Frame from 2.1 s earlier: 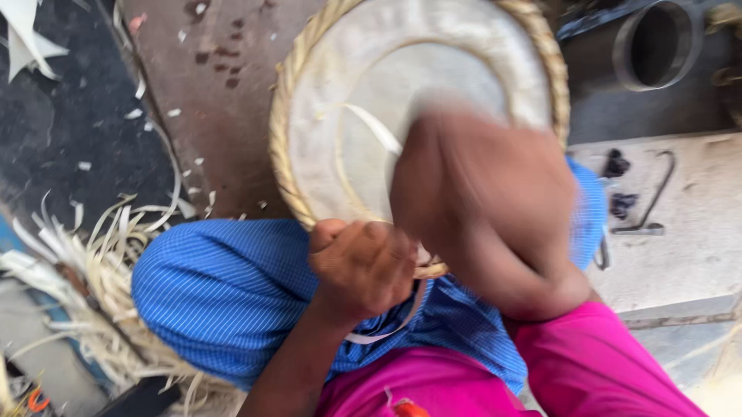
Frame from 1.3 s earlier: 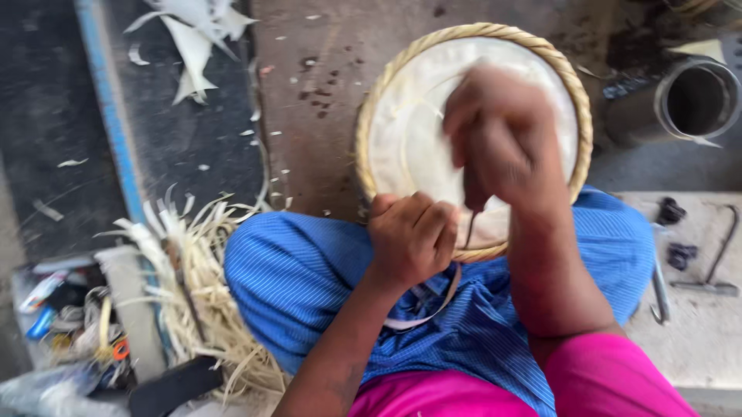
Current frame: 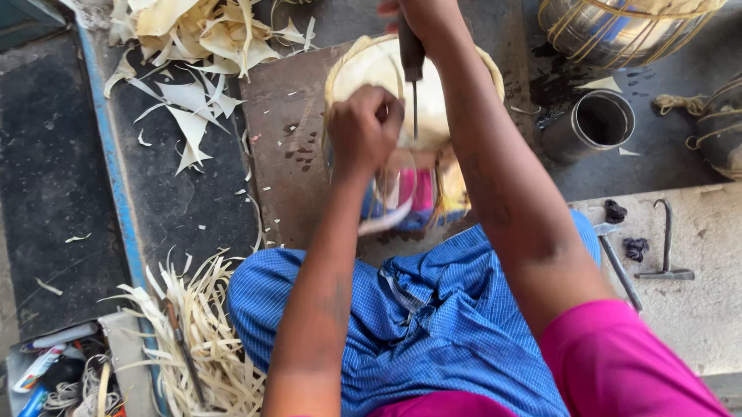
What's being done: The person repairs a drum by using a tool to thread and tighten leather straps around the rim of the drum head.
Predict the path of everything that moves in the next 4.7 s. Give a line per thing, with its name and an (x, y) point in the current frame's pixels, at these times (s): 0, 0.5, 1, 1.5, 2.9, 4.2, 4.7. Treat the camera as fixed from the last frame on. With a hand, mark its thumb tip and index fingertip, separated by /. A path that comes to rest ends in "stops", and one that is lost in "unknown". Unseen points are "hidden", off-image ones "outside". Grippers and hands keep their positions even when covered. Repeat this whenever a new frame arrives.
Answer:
drum with white skin and braided rim: (417, 122) (403, 131) (415, 141) (446, 133) (429, 139) (434, 146) (442, 130)
awl with brown wooden handle: hidden (386, 124) (410, 188) (427, 143) (423, 179) (475, 204) (472, 148)
pale leather strap: (388, 220) (388, 220) (388, 220) (388, 220) (388, 220) (388, 220) (428, 250)
left hand: (401, 106)/(391, 113) (396, 194)/(391, 202) (398, 195)/(393, 197) (436, 62)/(406, 15) (451, 85)/(414, 40) (451, 82)/(412, 45) (424, 215)/(409, 220)

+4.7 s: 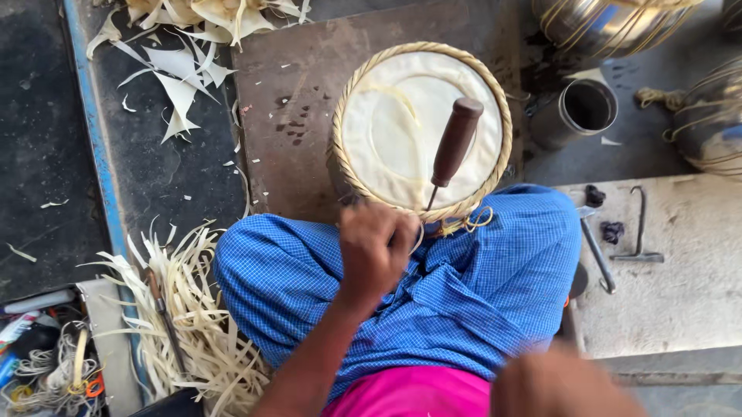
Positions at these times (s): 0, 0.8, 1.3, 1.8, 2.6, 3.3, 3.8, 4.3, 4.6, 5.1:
awl with brown wooden handle: (452, 148) (452, 148) (452, 148) (452, 148) (452, 148) (452, 148) (436, 144) (433, 147) (434, 149) (439, 152)
pale leather strap: (415, 243) (403, 224) (402, 272) (407, 244) (405, 262) (397, 255) (407, 270) (392, 262) (397, 261) (410, 264)
left hand: (411, 211)/(397, 218) (411, 229)/(402, 237) (412, 254)/(408, 252) (421, 256)/(413, 249) (439, 269)/(440, 249) (414, 233)/(413, 224) (409, 230)/(410, 227) (417, 232)/(415, 224) (417, 229)/(413, 228) (426, 236)/(437, 218)
right hand: outside/(495, 374) outside outside (439, 265)/(428, 279) (439, 261)/(439, 251) (436, 118)/(463, 78) (415, 117)/(412, 92) (416, 117)/(413, 94) (418, 118)/(416, 96) (421, 138)/(437, 103)

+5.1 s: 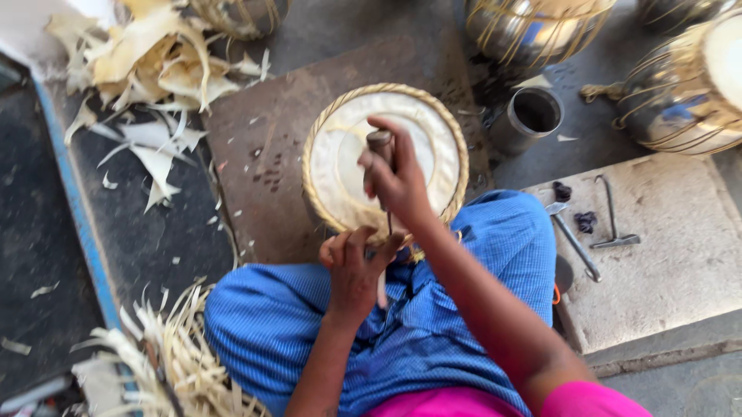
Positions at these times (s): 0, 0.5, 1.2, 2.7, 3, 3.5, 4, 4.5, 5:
awl with brown wooden handle: (383, 174) (484, 33) (427, 335) stops
pale leather strap: (381, 284) (396, 285) (390, 274) (402, 208) (355, 234) (366, 225) (432, 174) (429, 162) (427, 154)
left hand: (391, 254)/(397, 236) (389, 257)/(401, 247) (386, 241)/(377, 233) (385, 243)/(377, 237) (395, 239)/(384, 239) (399, 244)/(385, 246) (398, 249)/(397, 236) stops
right hand: (365, 162)/(374, 127) (491, 32)/(473, 50) (395, 237)/(398, 226) (392, 244)/(393, 225) (388, 230)/(392, 221) (393, 237)/(396, 226) (400, 186)/(408, 183) (405, 164)/(413, 158) (408, 157)/(414, 155)

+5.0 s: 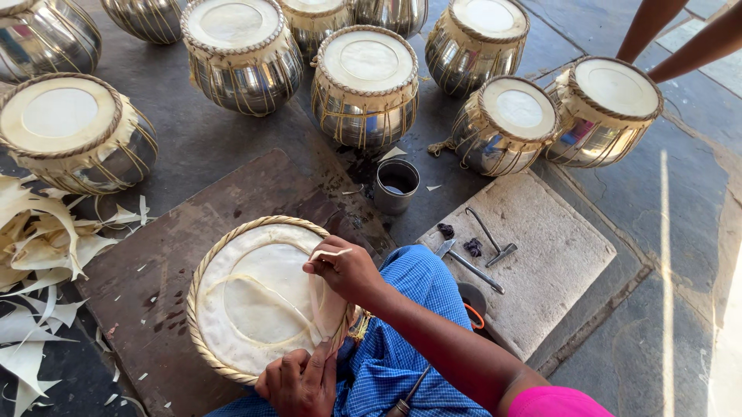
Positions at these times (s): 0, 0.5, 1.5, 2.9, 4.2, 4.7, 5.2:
drum with white skin and braided rim: (271, 300) (271, 300) (257, 307) (243, 301) (256, 314) stops
awl with brown wooden handle: (402, 407) (402, 407) (346, 304) (358, 315) (375, 380) (385, 400) (385, 400)
pale leather strap: (318, 261) (299, 288) stops
pale leather strap: (276, 299) (276, 299) (276, 299) (276, 299) (250, 286) (349, 355) (333, 355)
left hand: (334, 352)/(325, 340) (325, 349)/(323, 344) (328, 369)/(312, 361) (324, 370)/(321, 360) (304, 302)/(291, 300) (338, 363)/(334, 350) (367, 386)/(353, 370)
right hand: (305, 268)/(310, 264) (379, 300)/(369, 294) (344, 296)/(348, 271) (365, 330)/(358, 326) (385, 399)/(371, 362) (381, 357)/(373, 362) (378, 382)/(369, 377)

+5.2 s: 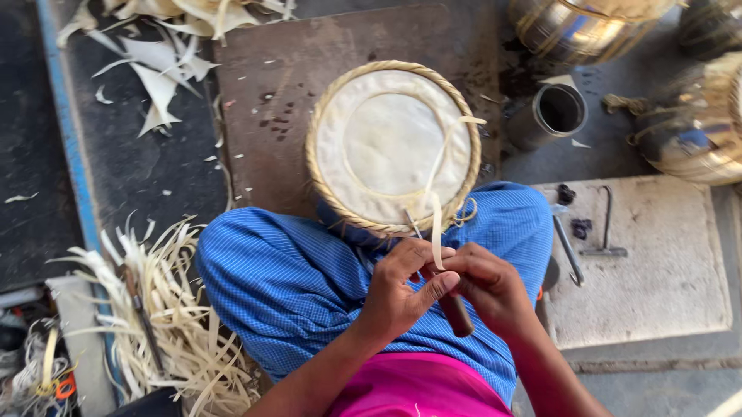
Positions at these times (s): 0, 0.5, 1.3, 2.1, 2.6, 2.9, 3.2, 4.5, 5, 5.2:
awl with brown wooden handle: (449, 299) (449, 299) (432, 274) (430, 276) (426, 279) (425, 279) (452, 279) (465, 319) (535, 281) (546, 202)
pale leather strap: (437, 232) (422, 236) (397, 171) (400, 169) (400, 168) (404, 176) (413, 187) (423, 258) stops
left hand: (454, 279)/(447, 257) (441, 273)/(434, 267) (393, 216)/(382, 219) (394, 210)/(385, 212) (398, 213)/(388, 216) (403, 216)/(392, 219) (404, 221)/(396, 217) (403, 242)/(402, 230) stops
right hand: (452, 280)/(445, 271) (452, 273)/(445, 272) (427, 278)/(410, 262) (423, 278)/(408, 262) (413, 280)/(403, 259) (414, 283)/(404, 262) (447, 298)/(439, 265) (457, 305)/(461, 291) (545, 293)/(542, 258) (574, 209)/(570, 176)

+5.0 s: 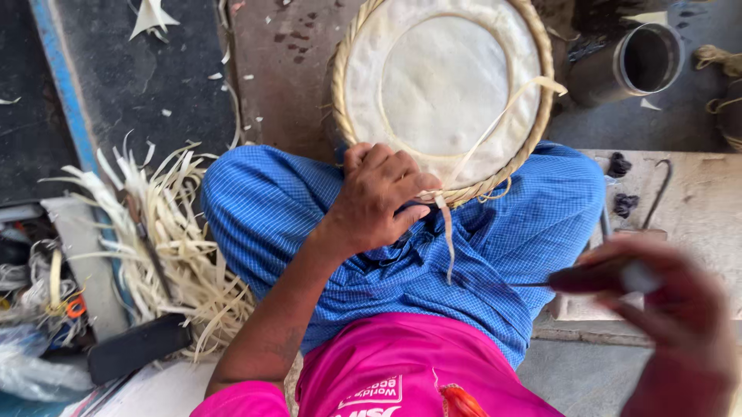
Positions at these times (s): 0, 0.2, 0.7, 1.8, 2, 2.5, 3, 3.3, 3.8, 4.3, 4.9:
drum with white skin and braided rim: (441, 93) (441, 85) (428, 84) (434, 81) (429, 79) (441, 80) (432, 81) stops
awl with brown wooden handle: (591, 278) (672, 204) (523, 109) (542, 254) (523, 260) (480, 269) (470, 268) (470, 268) (470, 268) (470, 268) (447, 246)
pale leather strap: (499, 119) (499, 119) (499, 119) (499, 119) (499, 119) (499, 119) (527, 222) (497, 233) (537, 226) (454, 147) (454, 140)
left hand: (428, 214)/(438, 186) (433, 209)/(441, 190) (434, 202)/(432, 188) (438, 197)/(438, 183) (439, 195)/(442, 186) (442, 198)/(446, 184) (475, 201)/(486, 194) (465, 179)/(475, 174) (528, 277)/(520, 256) (424, 167)/(412, 165) (426, 165)/(414, 168)
right hand: (595, 290)/(602, 249) (703, 215)/(704, 165) (593, 108)/(610, 64) (546, 296)/(518, 235) (519, 296)/(511, 243) (496, 281)/(485, 248) (511, 214)/(483, 220) (503, 265)/(486, 257) (525, 274)/(517, 231) (468, 260)/(483, 209) (434, 257)/(439, 217)

